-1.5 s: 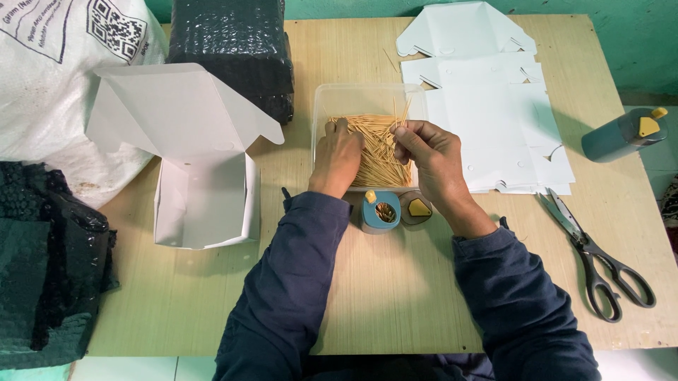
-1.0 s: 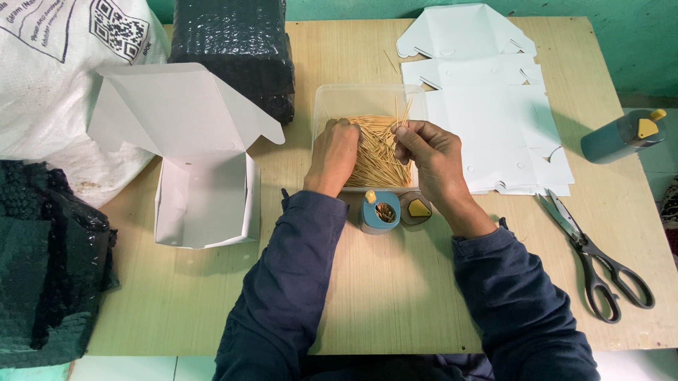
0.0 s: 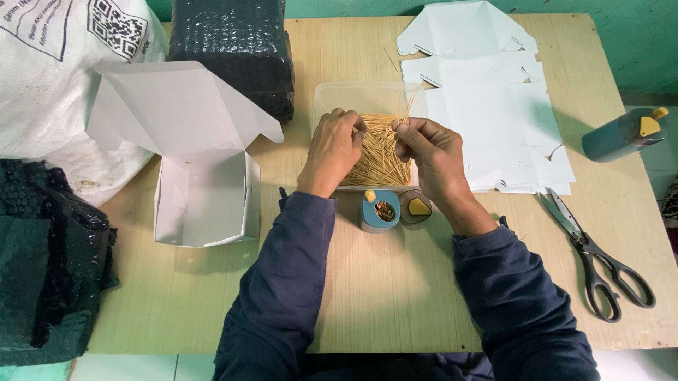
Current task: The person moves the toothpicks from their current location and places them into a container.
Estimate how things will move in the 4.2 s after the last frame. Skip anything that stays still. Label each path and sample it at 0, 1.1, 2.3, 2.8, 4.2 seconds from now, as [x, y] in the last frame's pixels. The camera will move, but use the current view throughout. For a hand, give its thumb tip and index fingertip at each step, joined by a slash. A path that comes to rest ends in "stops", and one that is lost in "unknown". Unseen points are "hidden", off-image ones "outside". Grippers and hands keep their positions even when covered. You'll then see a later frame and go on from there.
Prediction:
small bunch of toothpicks: [402, 117] [400, 118] [401, 119] [404, 147] hidden
left hand: [359, 134]/[361, 131] [398, 124]/[398, 120] [402, 122]/[402, 119] [405, 160]/[401, 159] [370, 186]/[372, 188]
right hand: [401, 128]/[395, 129] [399, 126]/[397, 131] [399, 133]/[398, 136] [416, 142]/[414, 118] [389, 207]/[390, 206]

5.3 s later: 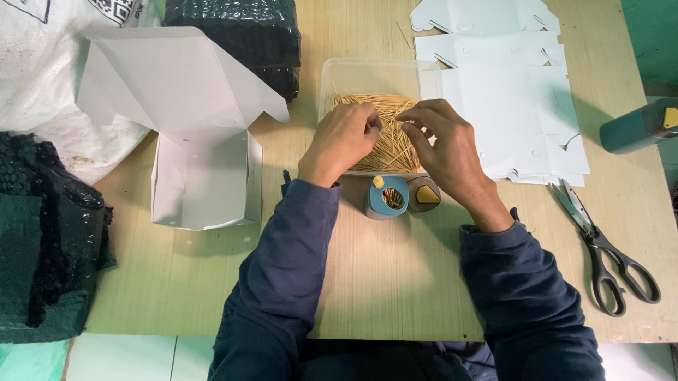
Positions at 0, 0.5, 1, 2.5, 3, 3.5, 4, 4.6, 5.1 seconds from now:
small bunch of toothpicks: hidden [379, 108] [359, 87] [362, 104] [370, 107] [376, 109] [362, 99] [392, 118] [397, 121]
left hand: [374, 125]/[374, 130] [373, 94]/[377, 89] [350, 73]/[351, 65] [365, 98]/[370, 95] [370, 113]/[372, 112] [378, 117]/[378, 113] [362, 109]/[363, 105] [392, 129]/[393, 126] [400, 131]/[399, 126]
right hand: [406, 126]/[401, 118] [391, 159]/[391, 153] [378, 156]/[384, 156] [377, 133]/[380, 133] [394, 114]/[393, 113] [377, 110]/[378, 109] [391, 139]/[391, 141] [411, 125]/[411, 120] [400, 116]/[400, 114]

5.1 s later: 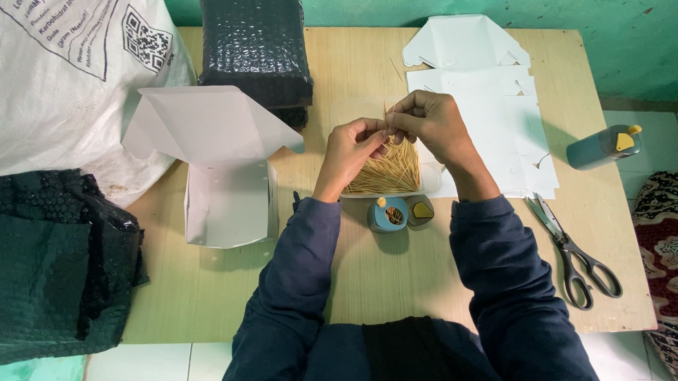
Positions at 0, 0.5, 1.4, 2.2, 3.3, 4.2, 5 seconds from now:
small bunch of toothpicks: [387, 124] [361, 115] [395, 127] [398, 158] [389, 200] [384, 203] hidden
left hand: [389, 133]/[389, 129] [361, 126]/[364, 123] [396, 136]/[395, 133] [395, 165]/[398, 159] [387, 205]/[386, 204] [384, 210]/[383, 208] [377, 210]/[381, 205]
right hand: [389, 119]/[389, 117] [381, 152]/[381, 153] [402, 124]/[404, 124] [404, 140]/[404, 133] [393, 194]/[395, 189] [390, 202]/[387, 198] [391, 209]/[394, 204]

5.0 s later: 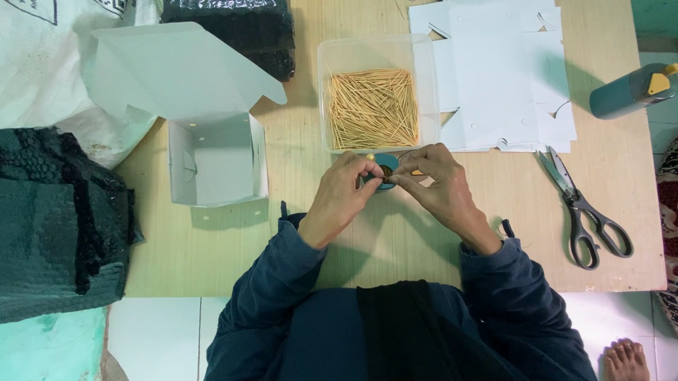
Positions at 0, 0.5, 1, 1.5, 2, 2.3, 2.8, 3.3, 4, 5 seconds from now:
small bunch of toothpicks: hidden hidden hidden hidden hidden [385, 81] [413, 62] [418, 65] [398, 72] [412, 61]
left hand: [378, 179]/[382, 174] [377, 178]/[379, 171] [363, 87]/[369, 83] [355, 99]/[358, 96] [365, 70]/[369, 68] [361, 79]/[367, 76] [391, 90]/[396, 97] [392, 108]/[393, 108] [390, 77]/[387, 78] [399, 102]/[389, 103]
right hand: [393, 178]/[395, 173] [397, 173]/[394, 167] [386, 86]/[381, 81] [396, 99]/[394, 92] [395, 97]/[394, 97] [390, 86]/[387, 83] [413, 77]/[411, 69] [418, 77]/[420, 70] [397, 81]/[401, 77] [412, 68]/[411, 72]

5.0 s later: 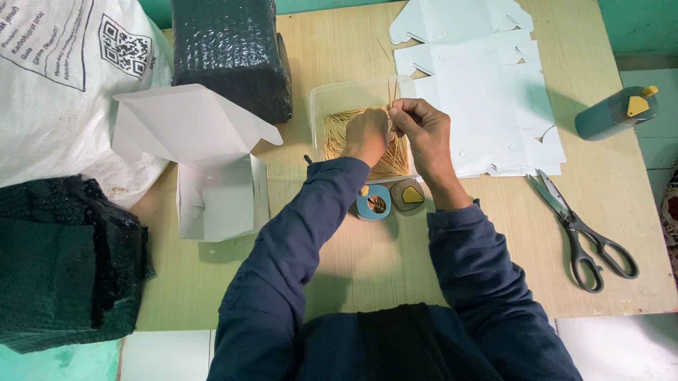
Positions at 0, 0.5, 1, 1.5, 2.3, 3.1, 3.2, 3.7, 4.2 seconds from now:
small bunch of toothpicks: [392, 102] [392, 101] [394, 101] [394, 98] [373, 114] [379, 111] [379, 111] [374, 111] [372, 121]
left hand: [390, 135]/[381, 136] [367, 128]/[367, 139] [354, 131]/[359, 131] [369, 122]/[366, 116] [371, 121]/[371, 122] [370, 121]/[373, 117] [372, 122]/[374, 118] [373, 123]/[373, 113] [374, 131]/[376, 123]
right hand: [392, 109]/[392, 111] [392, 109]/[392, 111] [393, 108]/[395, 108] [391, 105]/[391, 108] [377, 123]/[378, 125] [380, 114]/[382, 119] [380, 115]/[380, 121] [378, 118]/[374, 125] [373, 132]/[379, 135]

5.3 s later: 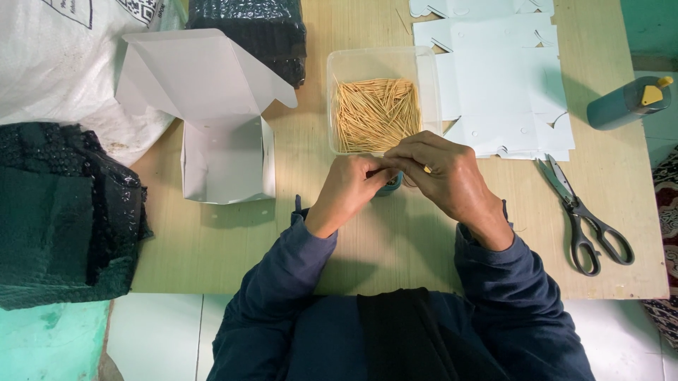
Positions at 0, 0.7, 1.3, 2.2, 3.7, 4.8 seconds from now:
blue toothpick holder with yellow knob: [389, 183] [383, 173] [379, 178] [373, 177] [378, 194] [386, 189]
left hand: [397, 171]/[398, 173] [373, 185]/[379, 170] [372, 192]/[378, 178] [378, 198]/[368, 164] [385, 207]/[374, 171] [390, 210]/[378, 169]
right hand: [393, 161]/[386, 154] [390, 174]/[387, 171] [391, 180]/[386, 174] [387, 197]/[382, 178] [394, 209]/[382, 194] [400, 192]/[399, 186]

